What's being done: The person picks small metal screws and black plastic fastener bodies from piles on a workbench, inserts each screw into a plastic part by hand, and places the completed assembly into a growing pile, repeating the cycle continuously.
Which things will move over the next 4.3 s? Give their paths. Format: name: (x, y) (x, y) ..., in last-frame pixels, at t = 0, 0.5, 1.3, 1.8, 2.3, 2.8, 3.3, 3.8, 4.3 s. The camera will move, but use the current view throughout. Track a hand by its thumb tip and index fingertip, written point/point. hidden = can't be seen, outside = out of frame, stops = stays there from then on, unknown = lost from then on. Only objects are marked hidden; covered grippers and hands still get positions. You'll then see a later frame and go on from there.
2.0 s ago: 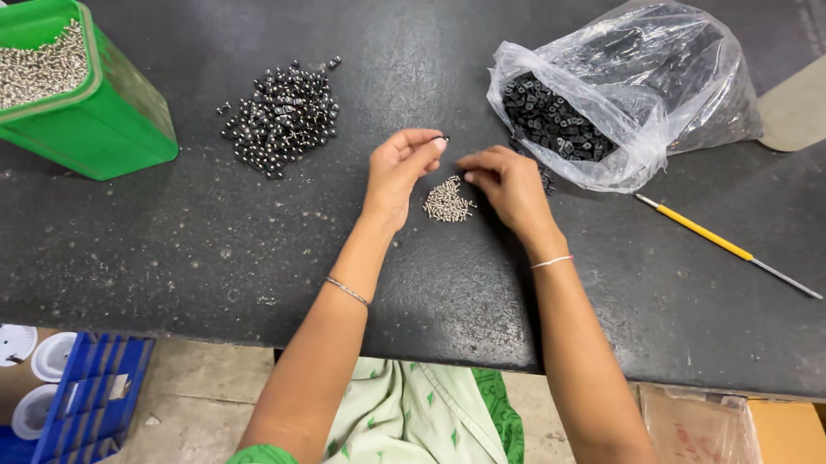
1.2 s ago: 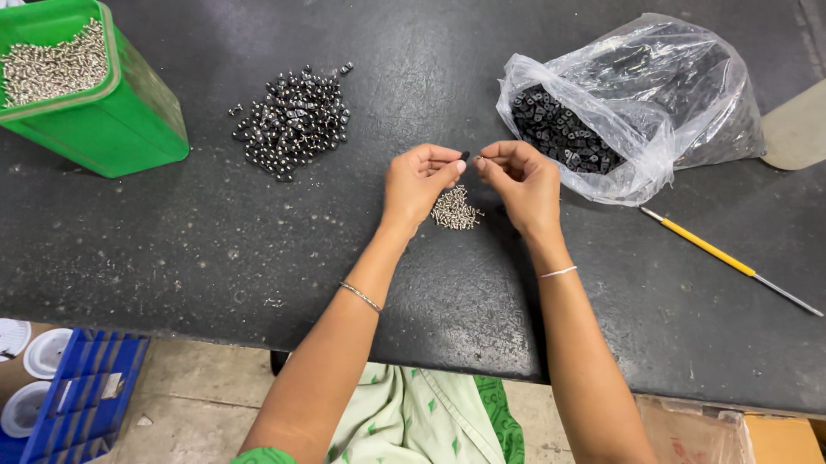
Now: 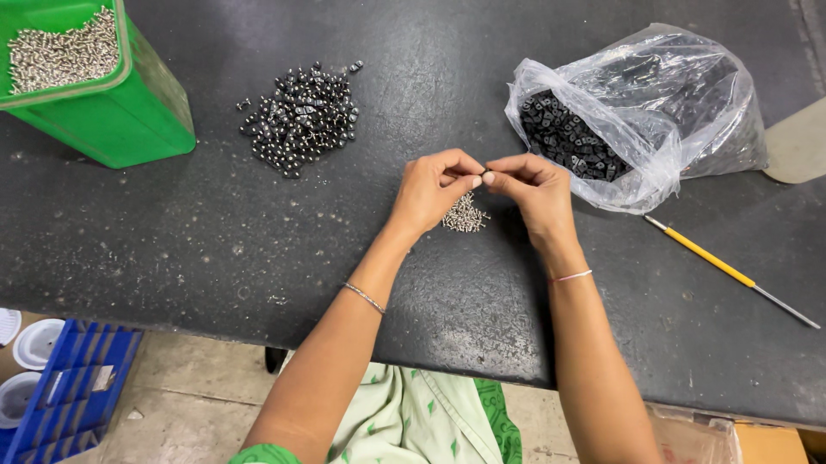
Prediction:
handful of black plastic fastener bodies: hidden hidden (475, 64) (408, 49) (346, 114) (150, 30) outside stops
black plastic fastener body: hidden hidden hidden hidden hidden hidden (359, 112) (312, 101) (290, 87)
left hand: (476, 176)/(477, 172) (361, 145)/(343, 122) (342, 89)/(333, 63) (318, 73)/(310, 47) (282, 94)/(273, 68) (264, 90)/(255, 66) (266, 78)/(259, 55) (307, 102)/(307, 91) (283, 88)/(280, 86)
right hand: (485, 172)/(487, 161) (523, 180)/(523, 169) (514, 134)/(506, 118) (493, 148)/(503, 125) (444, 205)/(473, 143) (405, 123)/(392, 96) (362, 117)/(368, 106) (320, 102)/(321, 95) (337, 117)/(328, 101)

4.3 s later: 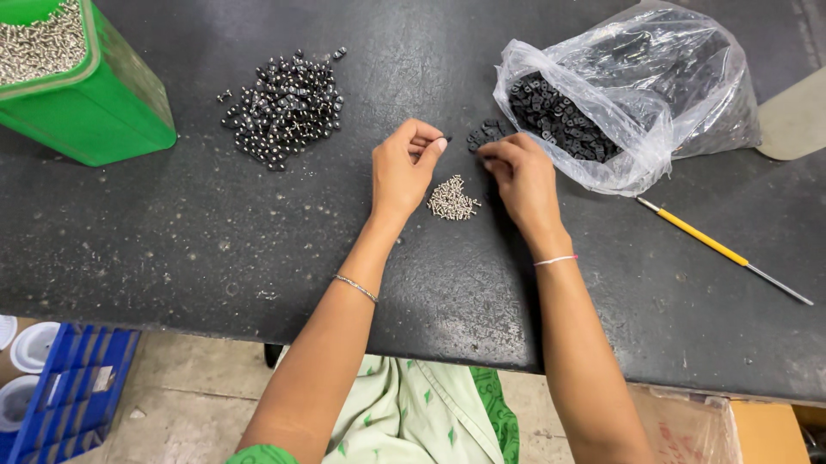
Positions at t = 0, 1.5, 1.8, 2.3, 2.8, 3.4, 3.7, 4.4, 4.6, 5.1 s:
black plastic fastener body: (447, 139) (460, 146) (460, 148) (452, 137) (442, 131) (462, 143) (460, 146) (342, 97) hidden hidden
small metal screw: hidden (464, 147) (462, 147) (455, 138) (438, 127) hidden hidden hidden hidden hidden
small metal screw: hidden hidden hidden hidden (453, 173) (467, 142) (463, 144) hidden hidden hidden
left hand: (441, 140)/(436, 137) (455, 148)/(454, 141) (454, 153)/(456, 145) (451, 144)/(452, 133) (439, 133)/(443, 123) (457, 151)/(458, 143) (454, 151)/(453, 145) (337, 105)/(336, 99) (285, 105)/(258, 78) (398, 131)/(393, 103)
right hand: (486, 165)/(480, 151) (469, 151)/(475, 145) (468, 151)/(473, 142) (468, 172)/(469, 158) (458, 177)/(460, 168) (472, 150)/(475, 140) (466, 151)/(471, 142) (469, 142)/(474, 125) (501, 138)/(504, 125) (452, 148)/(449, 134)

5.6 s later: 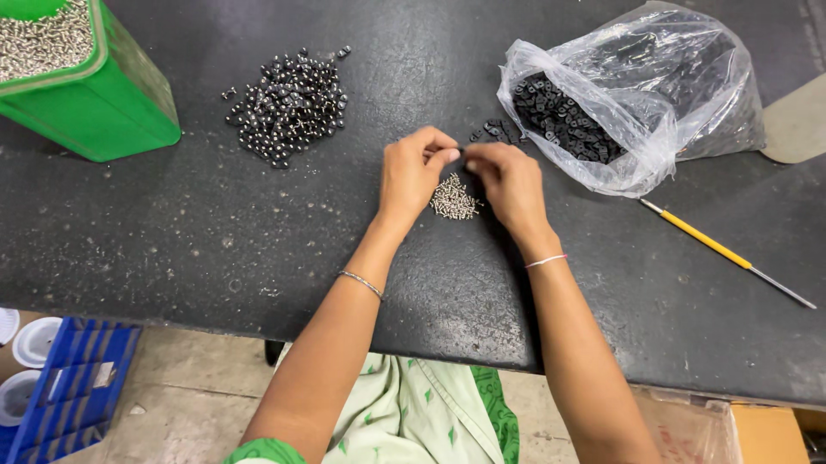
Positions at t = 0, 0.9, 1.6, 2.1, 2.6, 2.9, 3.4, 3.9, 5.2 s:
black plastic fastener body: (461, 150) (447, 140) (449, 142) (450, 139) (460, 146) (464, 150) (467, 157) (435, 129) (461, 146)
small metal screw: hidden (462, 176) (477, 153) (469, 147) (466, 148) (466, 150) (469, 157) (438, 129) hidden
small metal screw: hidden hidden hidden hidden hidden hidden hidden (451, 173) (465, 146)
left hand: (454, 150)/(449, 142) (442, 144)/(439, 136) (447, 147)/(444, 139) (446, 147)/(443, 139) (454, 151)/(452, 142) (459, 154)/(457, 146) (458, 162)/(461, 156) (431, 131)/(432, 126) (455, 154)/(455, 146)
right hand: (470, 165)/(466, 155) (466, 179)/(463, 170) (480, 158)/(487, 153) (482, 151)/(477, 142) (473, 154)/(475, 146) (470, 157)/(473, 151) (473, 164)/(476, 152) (459, 178)/(456, 164) (469, 153)/(472, 144)

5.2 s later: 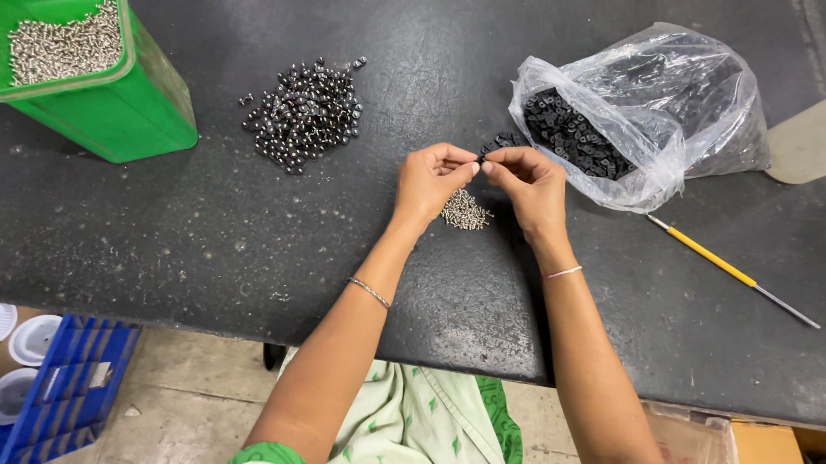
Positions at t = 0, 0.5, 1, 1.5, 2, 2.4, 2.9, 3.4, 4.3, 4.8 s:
black plastic fastener body: hidden hidden hidden (504, 168) (474, 168) (444, 143) (447, 152) (457, 156) (478, 168) (445, 139)
small metal screw: hidden hidden hidden hidden hidden hidden (460, 188) (476, 166) (481, 167) (449, 139)
left hand: (474, 167)/(474, 159) (477, 176)/(479, 170) (328, 118)/(305, 92) (424, 138)/(419, 110) (467, 169)/(467, 159) (437, 144)/(442, 136) (440, 155)/(444, 148) (455, 158)/(454, 154) (472, 170)/(474, 166) (444, 143)/(443, 138)
right hand: (488, 167)/(491, 158) (491, 175)/(493, 164) (527, 156)/(530, 144) (504, 178)/(511, 169) (482, 176)/(483, 166) (466, 192)/(461, 181) (470, 191)/(463, 180) (481, 171)/(481, 165) (485, 172)/(483, 162) (483, 192)/(480, 183)

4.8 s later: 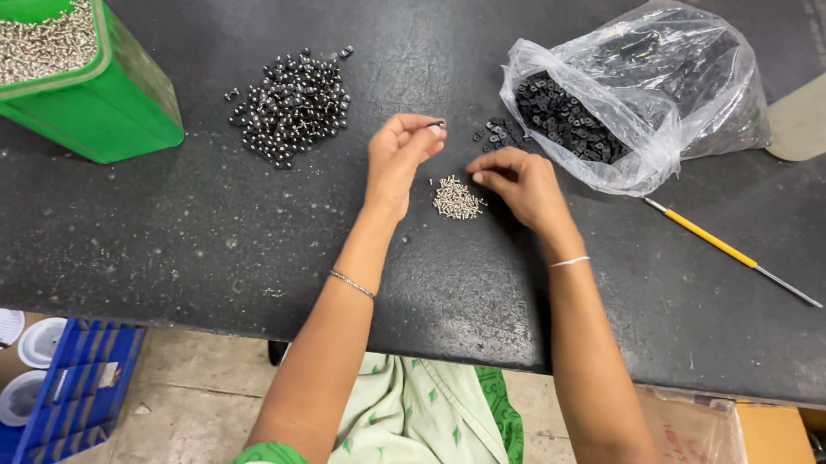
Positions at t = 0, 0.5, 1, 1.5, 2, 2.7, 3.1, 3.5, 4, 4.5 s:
black plastic fastener body: (438, 124) (448, 127) (470, 146) (473, 150) (477, 156) hidden hidden hidden hidden hidden
black plastic fastener body: hidden hidden hidden hidden hidden hidden hidden (460, 164) (456, 147) (447, 141)
small metal screw: (470, 174) (472, 170) (476, 147) (476, 150) (478, 155) hidden hidden hidden hidden hidden
left hand: (436, 128)/(436, 123) (446, 135)/(451, 123) (463, 153)/(463, 148) (468, 157)/(469, 151) (472, 161)/(471, 154) (358, 110)/(346, 80) (420, 130)/(421, 107) (426, 137)/(429, 123) (451, 148)/(449, 138) (438, 146)/(442, 133)
right hand: (477, 177)/(474, 167) (480, 164)/(478, 161) (484, 152)/(484, 142) (479, 153)/(480, 146) (482, 157)/(484, 149) (511, 148)/(511, 133) (476, 161)/(474, 147) (465, 169)/(467, 157) (473, 163)/(471, 151) (461, 184)/(460, 174)

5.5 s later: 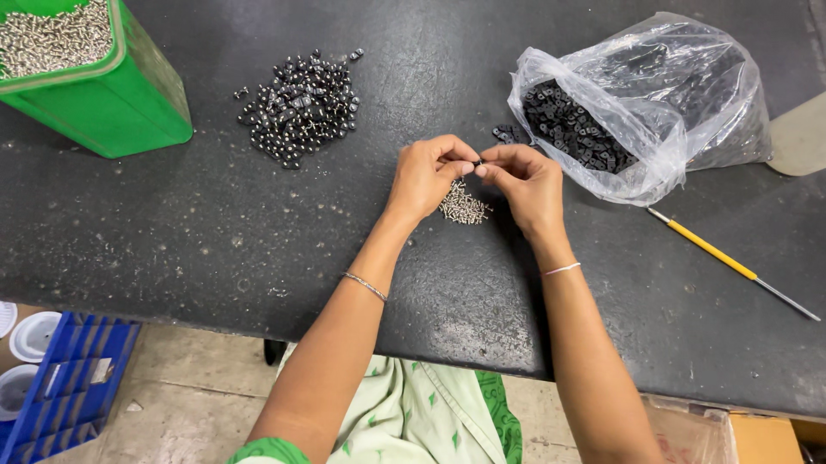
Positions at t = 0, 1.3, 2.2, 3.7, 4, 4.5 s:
black plastic fastener body: (476, 162) (476, 152) (459, 139) hidden hidden hidden
black plastic fastener body: hidden hidden hidden (487, 158) (465, 148) (451, 144)
left hand: (469, 162)/(472, 158) (471, 160)/(470, 152) (453, 143)/(451, 134) (469, 159)/(469, 136) (458, 148)/(457, 135) (445, 148)/(443, 137)
right hand: (483, 168)/(488, 159) (486, 158)/(491, 153) (485, 162)/(491, 143) (495, 151)/(494, 148) (476, 168)/(473, 155) (463, 175)/(462, 169)

